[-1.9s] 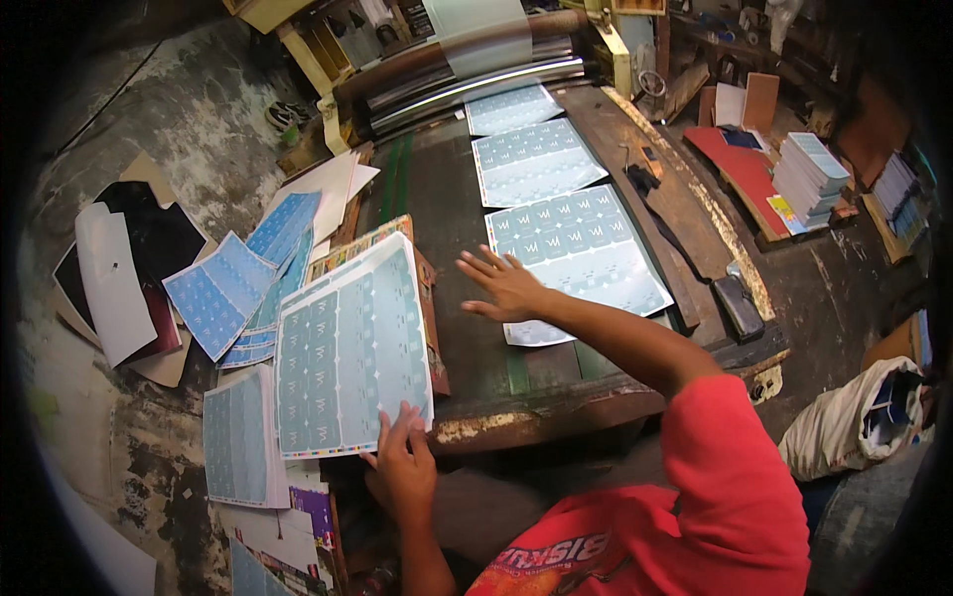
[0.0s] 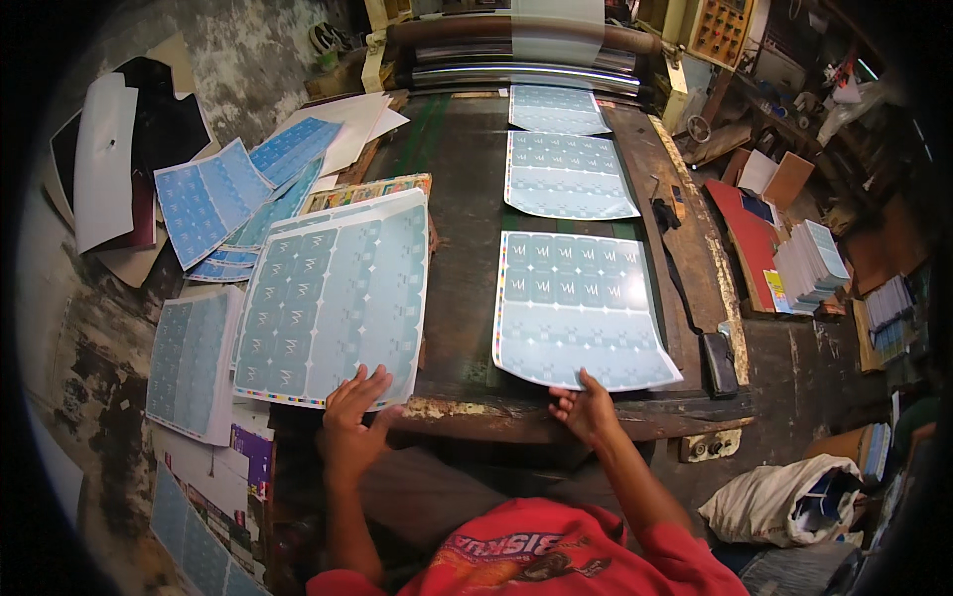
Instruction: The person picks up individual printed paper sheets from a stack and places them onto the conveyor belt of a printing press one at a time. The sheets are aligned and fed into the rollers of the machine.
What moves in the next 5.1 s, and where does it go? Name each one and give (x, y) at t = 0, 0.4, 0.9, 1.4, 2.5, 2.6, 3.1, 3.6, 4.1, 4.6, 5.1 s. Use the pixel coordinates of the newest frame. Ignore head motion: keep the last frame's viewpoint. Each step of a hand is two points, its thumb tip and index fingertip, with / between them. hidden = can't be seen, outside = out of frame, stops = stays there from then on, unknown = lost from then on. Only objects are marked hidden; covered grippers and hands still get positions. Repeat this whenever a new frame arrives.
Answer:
blue-green printed sheet: (581, 310) (577, 260) (542, 177) stops
blue-green printed sheet: (335, 305) (327, 299) (526, 336) (573, 359) (634, 122) stops
blue-green printed sheet: hidden hidden (331, 306) (332, 310) (567, 375) (570, 378) (566, 337) (596, 328) (603, 248) stops
blue-green printed sheet: hidden hidden hidden hidden (343, 316) (379, 320) (534, 445) (635, 455) (697, 405) (686, 367) (599, 396)
left hand: (399, 407)/(389, 379) (307, 374)/(328, 364) (456, 452)/(440, 401) (380, 377)/(386, 368) (401, 388)/(399, 371) (426, 410)/(429, 395) (498, 555)/(516, 535) (484, 530)/(504, 518) (472, 431)/(495, 432) (486, 427)/(495, 438) (528, 356)/(525, 341)
right hand: (587, 370)/(560, 381) (585, 323)/(569, 330) (560, 412)/(547, 408) (593, 433)/(569, 443) (590, 447)/(580, 448) (586, 452)/(574, 455) (574, 470)/(562, 467) (567, 472)/(556, 462) (555, 407)/(548, 394) (565, 487)/(550, 456) (554, 427)/(552, 409)

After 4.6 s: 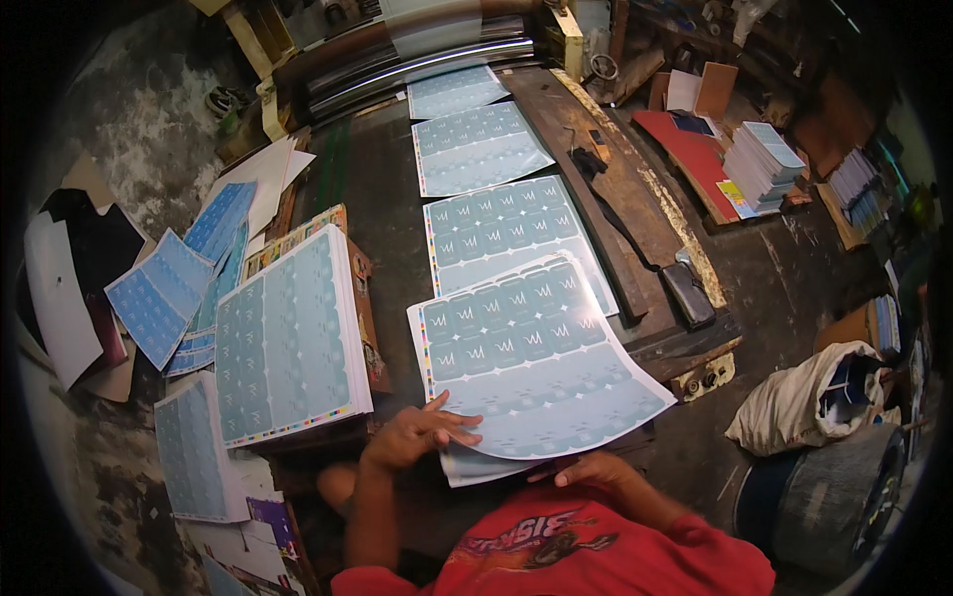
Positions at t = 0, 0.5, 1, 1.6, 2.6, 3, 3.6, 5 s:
blue-green printed sheet: (503, 235) (503, 235) (502, 197) (518, 139) stops
blue-green printed sheet: (533, 365) (524, 386) (565, 372) (553, 307) (534, 220) (523, 192) stops
blue-green printed sheet: hidden hidden hidden hidden (600, 381) (596, 358) (555, 330) (517, 221)
left hand: (450, 436)/(466, 442) (475, 352)/(472, 337) (461, 233)/(441, 243) (531, 445)/(541, 400) (489, 306)/(511, 276) (540, 491)/(558, 427) (524, 431)/(545, 401) (511, 321)/(512, 282)
right hand: (554, 469)/(534, 441) (532, 410)/(529, 392) (551, 424)/(544, 410) (548, 397)/(538, 387) (555, 459)/(549, 446) (552, 472)/(553, 449) (559, 418)/(553, 402) (571, 458)/(567, 442)

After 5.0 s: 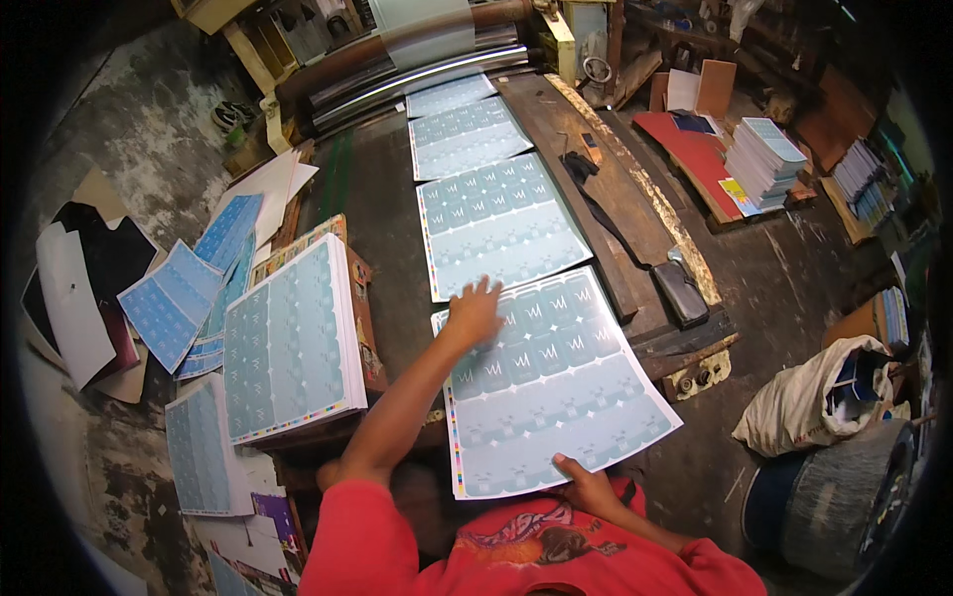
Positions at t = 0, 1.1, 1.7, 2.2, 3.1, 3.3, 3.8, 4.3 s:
blue-green printed sheet: (499, 226) (436, 109) stops
blue-green printed sheet: (548, 384) (496, 306) (504, 251) (455, 181) stops
blue-green printed sheet: hidden (535, 406) (537, 392) (542, 383) (504, 328) (506, 307) (505, 260) (495, 227)
blue-green printed sheet: hidden hidden hidden hidden (557, 415) (537, 414) (524, 391) (540, 392)
left hand: (502, 324)/(502, 287) (503, 392)/(521, 366) (483, 332)/(505, 311) (535, 382)/(527, 324) (511, 413)/(530, 385) (506, 394)/(524, 369) (493, 341)/(511, 324) (489, 295)/(494, 267)
right hand: (559, 457)/(558, 442) (551, 421)/(550, 413) (552, 439)/(554, 425) (560, 461)/(560, 443) (553, 412)/(551, 404) (554, 417)/(551, 410) (553, 428)/(554, 417) (560, 451)/(560, 436)

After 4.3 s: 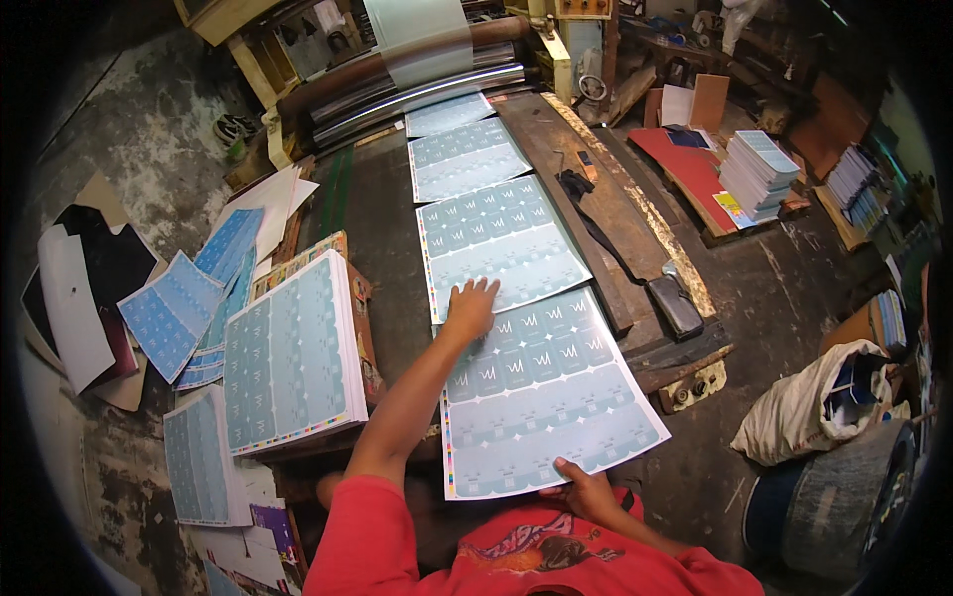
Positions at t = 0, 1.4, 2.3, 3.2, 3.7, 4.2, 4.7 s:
blue-green printed sheet: (496, 246) (439, 134) stops
blue-green printed sheet: (541, 395) (487, 304) (439, 171) stops
blue-green printed sheet: hidden (515, 405) (521, 371) (499, 342) (502, 295) (498, 261) (386, 164)
blue-green printed sheet: hidden hidden hidden (589, 410) (536, 405) (536, 397) (530, 378)
left hand: (490, 313)/(495, 285) (504, 383)/(521, 363) (546, 455)/(552, 399) (527, 427)/(544, 400) (510, 369)/(525, 351) (512, 330)/(511, 293) (539, 482)/(560, 447)
right hand: (559, 462)/(559, 448) (553, 435)/(555, 424) (561, 458)/(559, 441) (556, 426)/(551, 420) (548, 445)/(555, 424) (554, 464)/(559, 438) (562, 466)/(553, 449)

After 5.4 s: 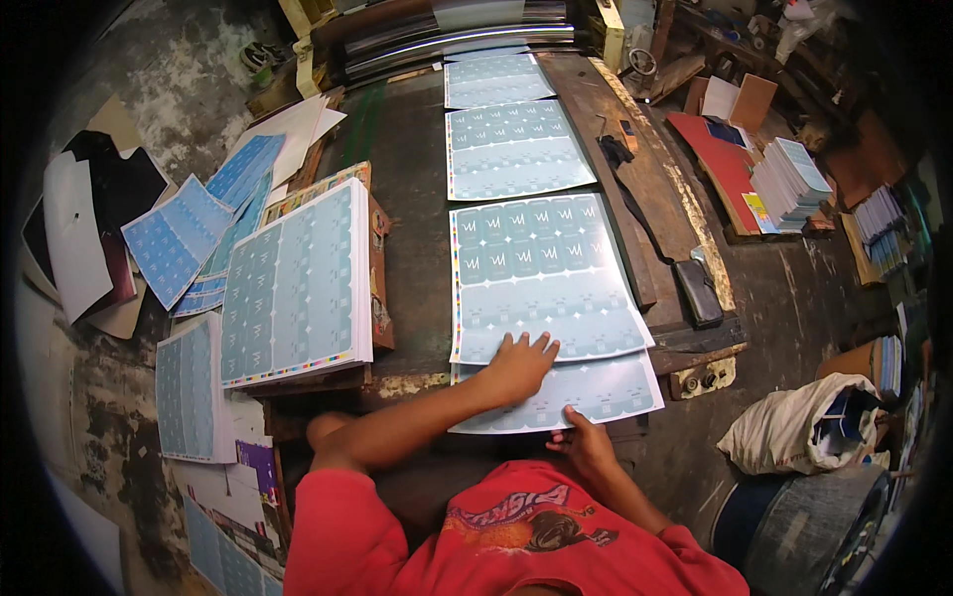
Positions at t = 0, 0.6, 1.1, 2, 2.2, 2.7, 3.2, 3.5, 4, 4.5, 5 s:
blue-green printed sheet: (542, 279) (534, 229) (452, 124) stops
blue-green printed sheet: (569, 390) (556, 373) (543, 360) (514, 290) (511, 270) (491, 199) stops
blue-green printed sheet: (290, 288) (290, 288) (290, 288) (290, 288) (280, 294) (497, 313) (536, 347) (537, 346) (526, 302) (517, 260) (462, 187)
blue-green printed sheet: hidden hidden hidden hidden hidden (287, 290) (287, 290) (287, 285) (287, 287) (288, 290) (388, 281)
left hand: (531, 371)/(554, 340) (528, 308)/(547, 278) (461, 281)/(445, 225) (346, 337)/(351, 330) (312, 337)/(332, 334) (442, 415)/(434, 390) (378, 359)/(315, 323) (376, 350)/(302, 319) (388, 366)/(342, 304) (327, 327)/(338, 317) (421, 394)/(428, 391)
right hand: (570, 407)/(562, 412) (577, 431)/(561, 435) (584, 445)/(572, 446) (594, 353)/(570, 366) (589, 338)/(570, 343) (554, 368)/(544, 363) (570, 420)/(560, 425) (572, 421)/(560, 428) (582, 364)/(562, 377) (585, 322)/(564, 331) (550, 334)/(524, 332)

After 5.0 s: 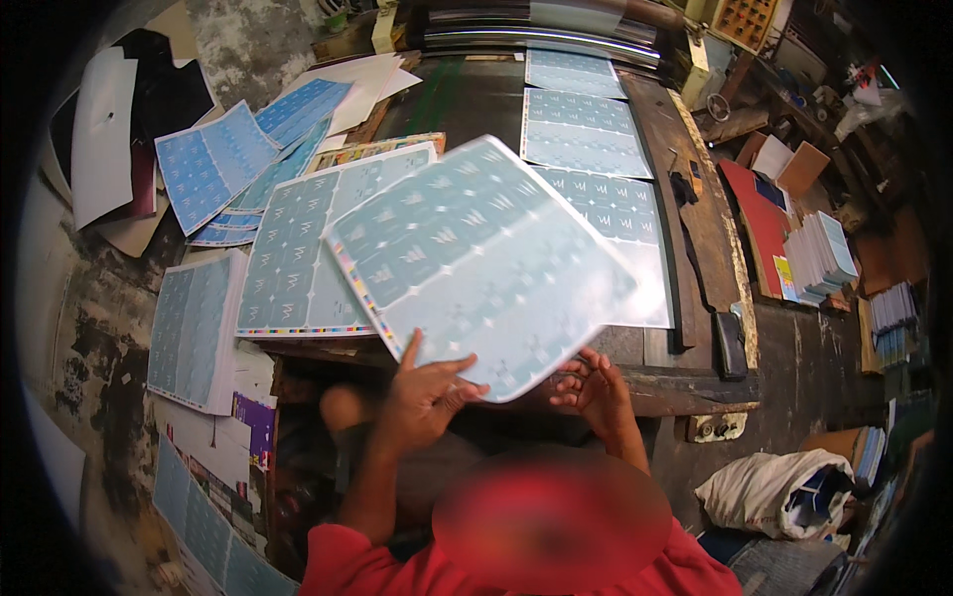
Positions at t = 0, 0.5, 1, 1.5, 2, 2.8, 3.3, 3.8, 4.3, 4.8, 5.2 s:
blue-green printed sheet: (474, 268) (580, 359) (589, 339) (573, 117) stops
blue-green printed sheet: (298, 253) (298, 253) (344, 245) (413, 250) (570, 361) (588, 370) (570, 312) (450, 222) (450, 222) (583, 210) (582, 190)
blue-green printed sheet: hidden hidden hidden (281, 257) (281, 257) (363, 239) (334, 234) (298, 230) (326, 253) (328, 243) (365, 230)
left hand: (476, 393)/(480, 390) (422, 340)/(401, 297) (396, 300)/(397, 293) (439, 345)/(444, 346) (453, 366)/(436, 322) (385, 301)/(376, 284) (374, 301)/(376, 298) (350, 302)/(368, 298) (400, 305)/(394, 315) (414, 329)/(404, 313) (377, 319)/(389, 324)
right hand: (604, 356)/(573, 346) (590, 434)/(571, 437) (616, 415)/(582, 421) (626, 396)/(610, 385) (600, 428)/(584, 426) (601, 461)/(576, 473) (623, 407)/(601, 409) (527, 245)/(508, 238) (362, 184)/(375, 148) (592, 249)/(605, 231) (562, 298)/(542, 301)

